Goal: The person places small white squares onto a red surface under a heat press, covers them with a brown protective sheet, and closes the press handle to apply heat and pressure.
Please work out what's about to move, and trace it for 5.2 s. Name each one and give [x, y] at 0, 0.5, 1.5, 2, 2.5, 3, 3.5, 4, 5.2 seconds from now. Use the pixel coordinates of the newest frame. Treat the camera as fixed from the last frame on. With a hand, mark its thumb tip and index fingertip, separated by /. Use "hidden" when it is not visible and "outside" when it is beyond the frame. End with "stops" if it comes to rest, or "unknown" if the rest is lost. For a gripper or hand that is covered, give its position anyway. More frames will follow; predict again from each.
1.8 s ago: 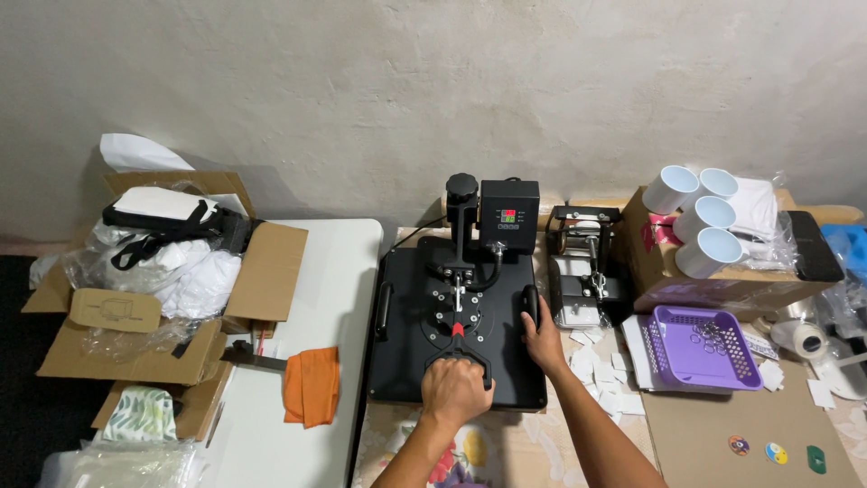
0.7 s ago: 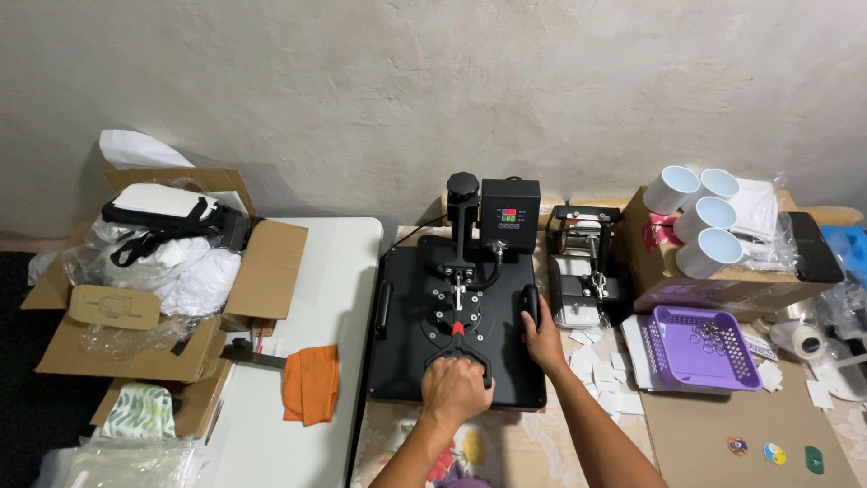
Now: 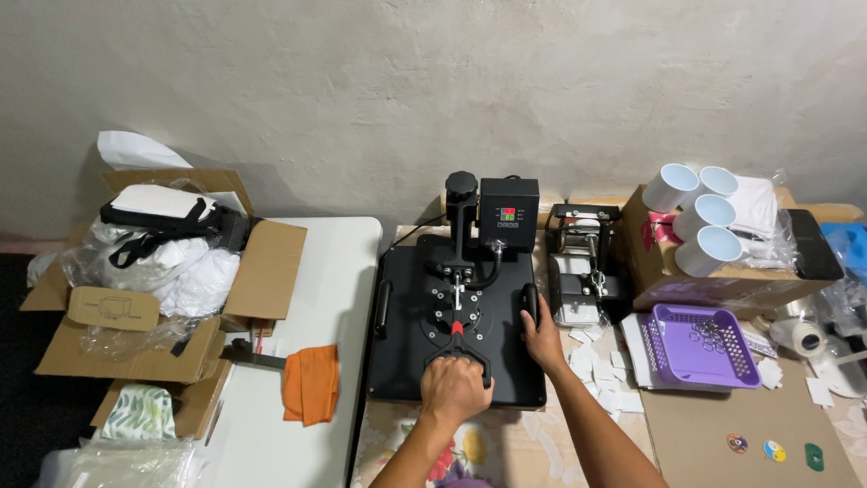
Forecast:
left hand: [488, 379]/[473, 379] [488, 378]/[473, 381] [490, 380]/[473, 380] [490, 379]/[473, 379] [489, 378]/[474, 380] [486, 378]/[471, 381] [486, 379]/[471, 381] [479, 375]/[478, 375] [486, 191]/[469, 176]

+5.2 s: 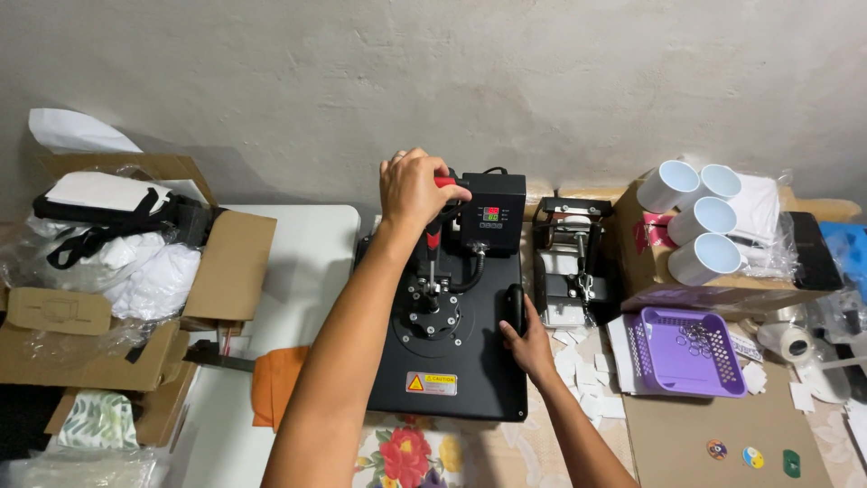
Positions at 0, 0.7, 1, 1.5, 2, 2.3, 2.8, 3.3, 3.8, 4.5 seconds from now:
black heat press top with red handle: [438, 323] [414, 316] [373, 300] [356, 251] [354, 242] stops
brown protective sheet: hidden hidden [475, 352] [433, 343] [434, 341] [432, 342] [430, 377] outside outside [432, 485]
left hand: [464, 194]/[446, 176] [466, 400]/[459, 344] [406, 372]/[405, 354] [322, 313]/[314, 303] [353, 379]/[348, 385] [348, 392]/[346, 387] [309, 407]/[307, 391] outside outside outside
right hand: [501, 322]/[525, 295] [468, 355]/[497, 316] [398, 408]/[431, 344] [517, 396]/[516, 385] [526, 396]/[520, 405] [523, 387]/[521, 401] [570, 405]/[572, 427] outside outside [495, 482]/[493, 478]

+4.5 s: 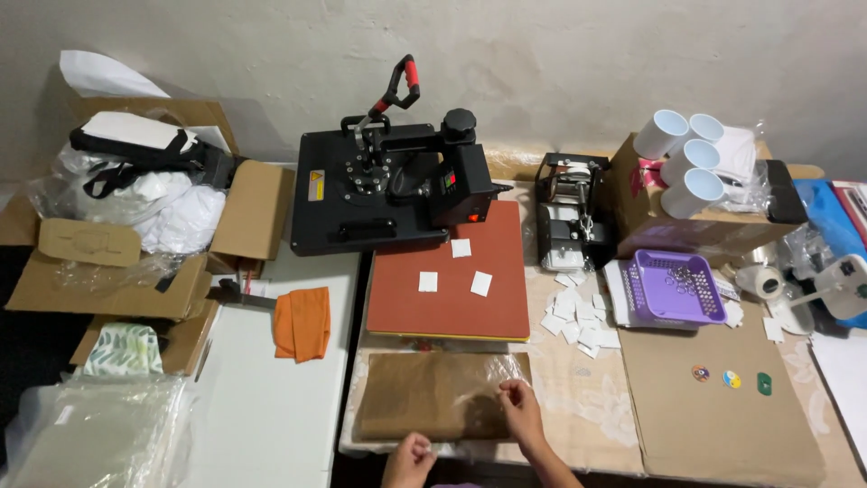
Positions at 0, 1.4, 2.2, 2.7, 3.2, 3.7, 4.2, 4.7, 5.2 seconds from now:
small white square: [481, 283] [470, 314] [466, 322] [470, 327] [530, 326] [592, 333] [635, 343] [634, 328] [715, 324]
left hand: [436, 451]/[431, 446] [464, 394]/[460, 396] [458, 364]/[454, 364] [467, 355]/[463, 350] [529, 346]/[529, 309] [587, 346]/[588, 324] [616, 336]/[630, 348] [639, 370]/[616, 298] [734, 353]/[713, 312]
right hand: [500, 392]/[499, 389] [463, 333]/[470, 300] [456, 341]/[463, 308] [464, 345]/[470, 311] [521, 346]/[541, 320] [600, 360]/[607, 328] [651, 362]/[643, 328] [647, 337]/[643, 311] [723, 349]/[720, 334]

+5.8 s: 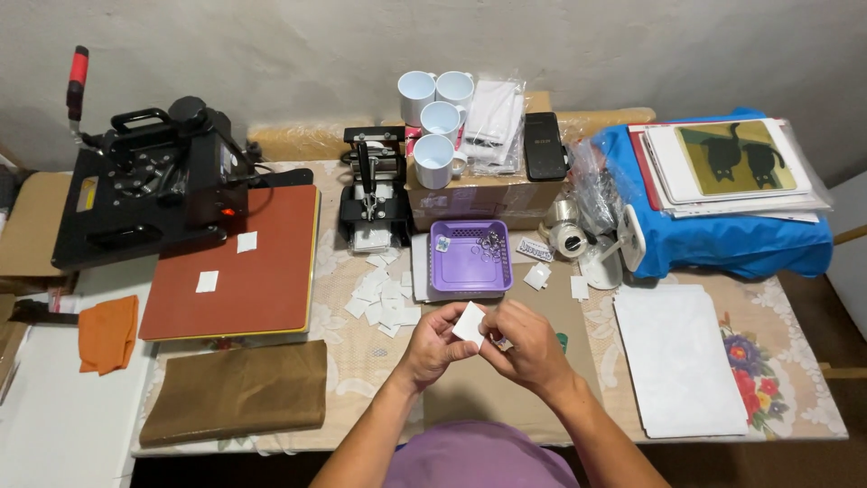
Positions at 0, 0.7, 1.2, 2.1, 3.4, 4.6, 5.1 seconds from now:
small white square: [469, 324] [468, 328] [472, 330] [467, 325] [495, 323] hidden hidden
left hand: [488, 348]/[490, 308] [483, 355]/[482, 310] [493, 357]/[493, 312] [483, 336]/[471, 317] [479, 360]/[472, 315] [406, 392]/[399, 388] [228, 319]/[219, 311]
right hand: [473, 334]/[486, 336] [485, 333]/[486, 335] [483, 337]/[497, 339] [490, 346]/[488, 338] [492, 333]/[493, 325] [435, 407]/[433, 404] [385, 364]/[385, 364]

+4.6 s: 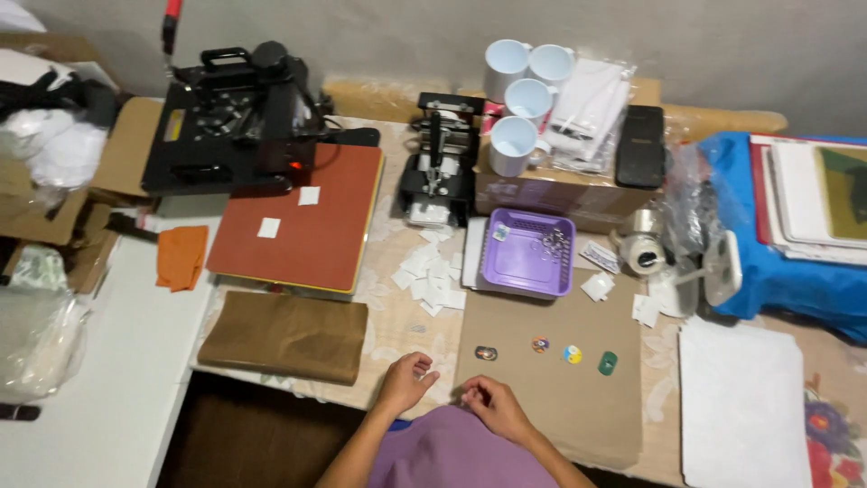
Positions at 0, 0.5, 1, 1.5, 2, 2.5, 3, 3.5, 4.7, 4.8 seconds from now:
small white square: [270, 228] [270, 228] [265, 227] [279, 241] [370, 287] [494, 331] [522, 323] [526, 332] [533, 340] [533, 340]
left hand: [438, 373]/[431, 367] [284, 265]/[276, 256] [259, 244]/[267, 219] [283, 256]/[275, 236] [361, 309]/[353, 280] [494, 361]/[509, 323] [529, 345]/[520, 310] [539, 337]/[523, 323] [541, 344]/[537, 330] [534, 342]/[536, 329]
right hand: [464, 395]/[462, 392] [422, 341]/[421, 341] [357, 357]/[357, 356] [351, 339]/[354, 339] [391, 303]/[397, 285] [509, 344]/[513, 326] [519, 350]/[533, 345] [521, 340]/[531, 350] [536, 352]/[545, 360] [533, 348]/[541, 355]

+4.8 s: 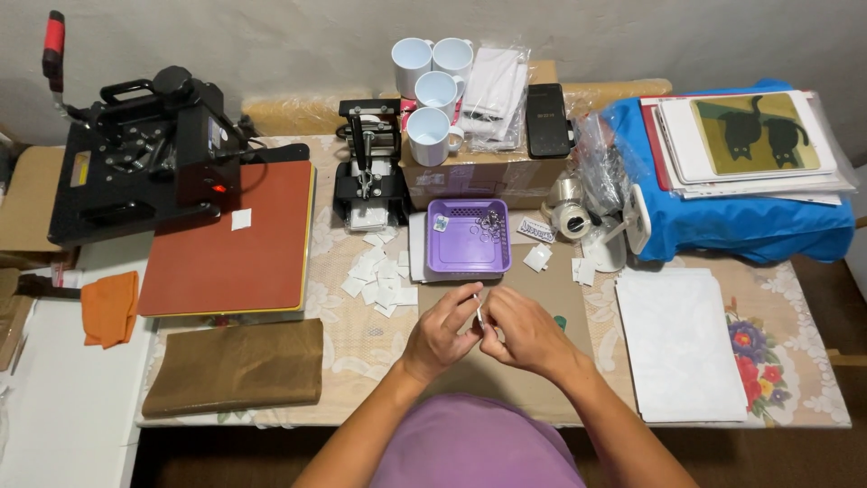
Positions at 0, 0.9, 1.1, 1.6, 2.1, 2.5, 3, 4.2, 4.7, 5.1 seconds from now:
small white square: [480, 312] [478, 331] [474, 328] [438, 315] [426, 351] [442, 340] [549, 306] hidden hidden hidden
left hand: [482, 315]/[480, 301] [467, 336]/[468, 325] [465, 331]/[466, 320] [429, 329]/[430, 309] [426, 366]/[419, 347] [445, 360]/[434, 341] [485, 375]/[477, 344] [312, 326]/[309, 327] [247, 225]/[219, 219] [251, 222]/[226, 227]
right hand: [482, 321]/[491, 326] [483, 335]/[489, 337] [487, 332]/[487, 334] [486, 342]/[488, 330] [464, 318]/[455, 314] [476, 337]/[475, 321] [548, 305]/[560, 297] [405, 372]/[405, 368] [302, 387]/[297, 382] [319, 383]/[320, 381]

